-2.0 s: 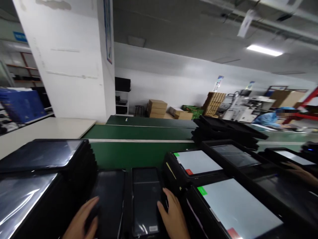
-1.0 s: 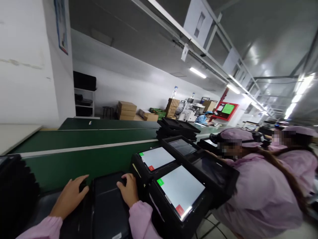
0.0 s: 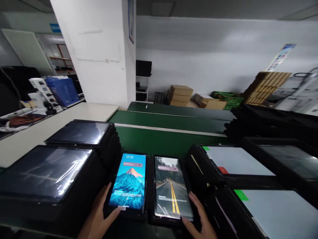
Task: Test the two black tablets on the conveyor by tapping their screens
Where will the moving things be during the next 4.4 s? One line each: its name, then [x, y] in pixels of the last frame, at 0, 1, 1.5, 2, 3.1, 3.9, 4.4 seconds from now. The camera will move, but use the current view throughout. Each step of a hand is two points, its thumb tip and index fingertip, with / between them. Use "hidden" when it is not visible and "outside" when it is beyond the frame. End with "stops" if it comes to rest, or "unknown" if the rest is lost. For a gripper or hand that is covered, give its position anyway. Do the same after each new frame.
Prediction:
left hand: [115, 205]/[108, 184] [111, 205]/[109, 187] [114, 191]/[111, 181] [114, 191]/[110, 181] [135, 210]/[137, 191] [135, 199]/[138, 184] [132, 198]/[137, 185]

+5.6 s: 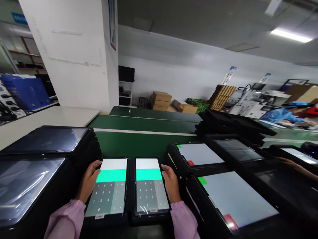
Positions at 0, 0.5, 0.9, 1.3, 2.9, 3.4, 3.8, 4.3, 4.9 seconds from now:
left hand: [99, 167]/[99, 161] [149, 182]/[157, 175] [150, 181]/[158, 175] [130, 188]/[140, 178] unknown
right hand: [164, 171]/[162, 165] [164, 178]/[158, 171] [165, 177]/[159, 170] [161, 185]/[154, 179] [166, 188]/[162, 182] [164, 187]/[161, 180] [151, 191]/[146, 184] [160, 180]/[157, 174] [158, 181]/[155, 174]

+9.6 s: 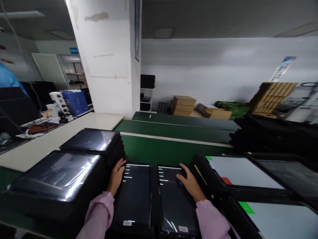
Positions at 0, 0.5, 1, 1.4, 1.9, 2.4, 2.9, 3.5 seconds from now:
left hand: [124, 164]/[123, 158] [125, 181]/[124, 167] [122, 174]/[124, 164] [123, 172]/[125, 162] [127, 169]/[126, 161] [128, 167]/[127, 160] [125, 169]/[128, 162] [124, 171]/[128, 166]

